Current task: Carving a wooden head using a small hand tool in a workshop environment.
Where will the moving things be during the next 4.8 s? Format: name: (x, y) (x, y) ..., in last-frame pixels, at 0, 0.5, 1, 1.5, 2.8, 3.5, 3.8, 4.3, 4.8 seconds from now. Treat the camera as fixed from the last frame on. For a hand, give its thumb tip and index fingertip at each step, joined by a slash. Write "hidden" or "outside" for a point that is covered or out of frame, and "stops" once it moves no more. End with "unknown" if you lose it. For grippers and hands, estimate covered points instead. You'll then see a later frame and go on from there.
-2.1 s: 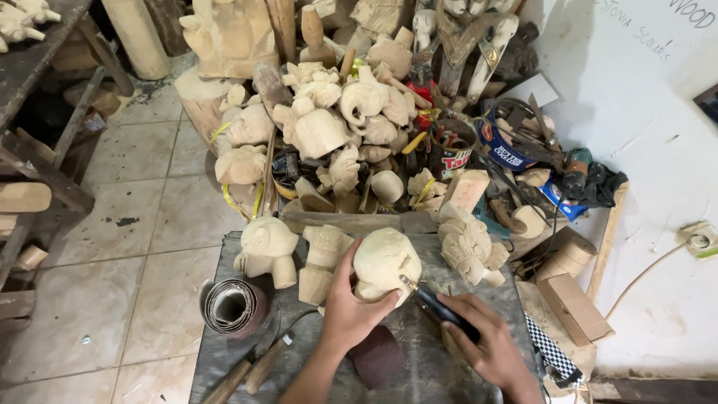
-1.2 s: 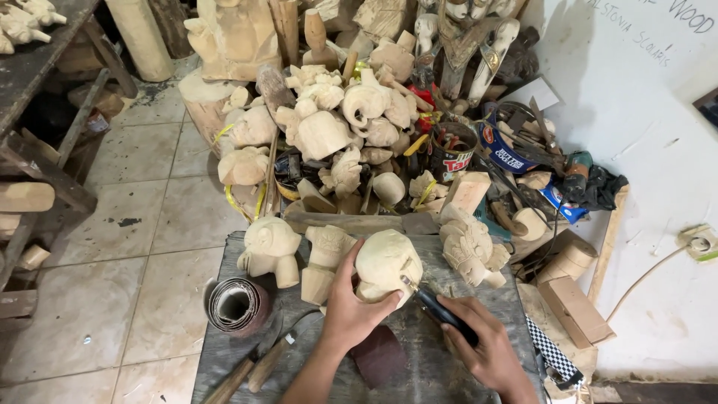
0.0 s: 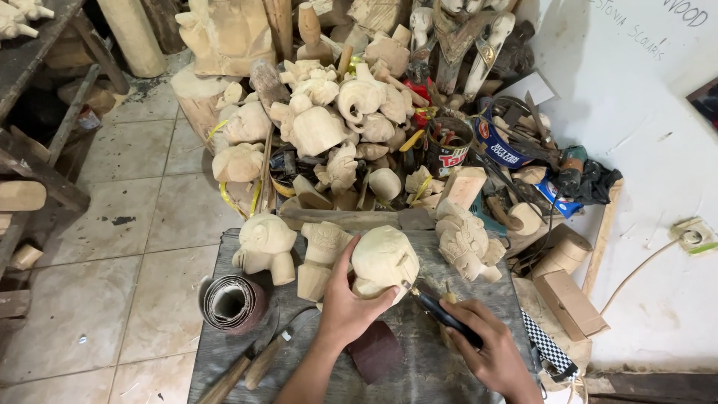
black rotary carving tool: (448, 318) (445, 315) (442, 312) (442, 312) (443, 314) (460, 309) (482, 296) (473, 297) (452, 302)
right hand: (450, 330)/(441, 300) (449, 329)/(441, 298) (446, 327)/(440, 298) (446, 327)/(441, 298) (445, 329)/(441, 299) (462, 324)/(459, 294) (483, 313)/(481, 283) (472, 312)/(470, 280) (452, 317)/(448, 284)

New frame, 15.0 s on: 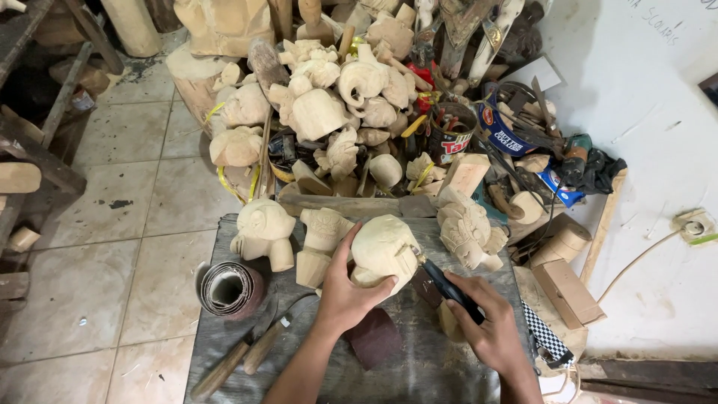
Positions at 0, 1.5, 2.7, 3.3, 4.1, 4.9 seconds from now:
black rotary carving tool: (451, 290) (452, 291) (454, 292) (454, 291) (452, 288) (454, 304)
right hand: (452, 302)/(448, 273) (454, 302)/(448, 274) (455, 304)/(452, 276) (455, 303)/(450, 274) (454, 301)/(448, 274) (456, 317)/(448, 286)

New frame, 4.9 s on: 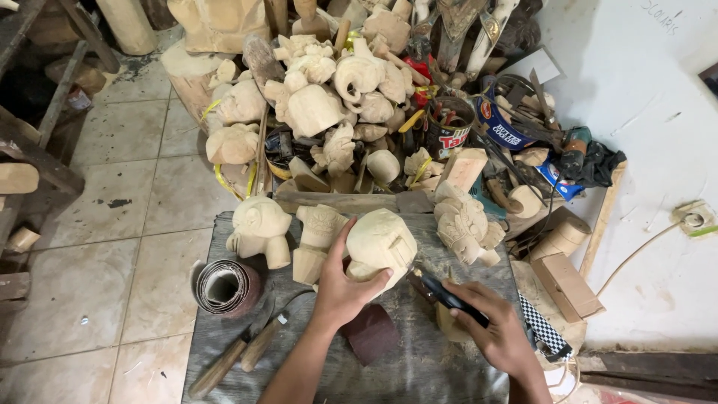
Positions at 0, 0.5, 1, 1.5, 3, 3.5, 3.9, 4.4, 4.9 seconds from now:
pale wooden head carving: (380, 246) (380, 245) (383, 248) (386, 251) (392, 259) (396, 261) (388, 258) (384, 259) (381, 254)
black rotary carving tool: (451, 300) (452, 298) (450, 296) (449, 290) (459, 278) (461, 281) (460, 287) (460, 295) (456, 299)
left hand: (391, 276)/(358, 221) (390, 277)/(358, 221) (393, 278)/(360, 221) (397, 284)/(366, 225) (403, 296)/(369, 231) (399, 298)/(373, 231) (387, 295)/(364, 237) (367, 287)/(352, 225) (349, 266)/(356, 239)
right hand: (454, 312)/(445, 282) (456, 311)/(446, 282) (452, 309)/(444, 278) (453, 303)/(446, 274) (461, 294)/(457, 260) (464, 296)/(459, 266) (463, 299)/(459, 270) (462, 308)/(458, 280) (460, 312)/(456, 284)

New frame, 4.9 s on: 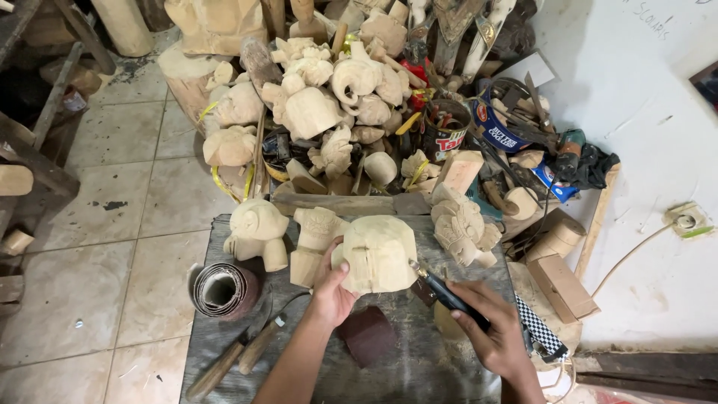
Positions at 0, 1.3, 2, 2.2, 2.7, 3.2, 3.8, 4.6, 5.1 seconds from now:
pale wooden head carving: (377, 255) (387, 266) stops
left hand: (346, 267)/(353, 240) (352, 255)/(363, 246) stops

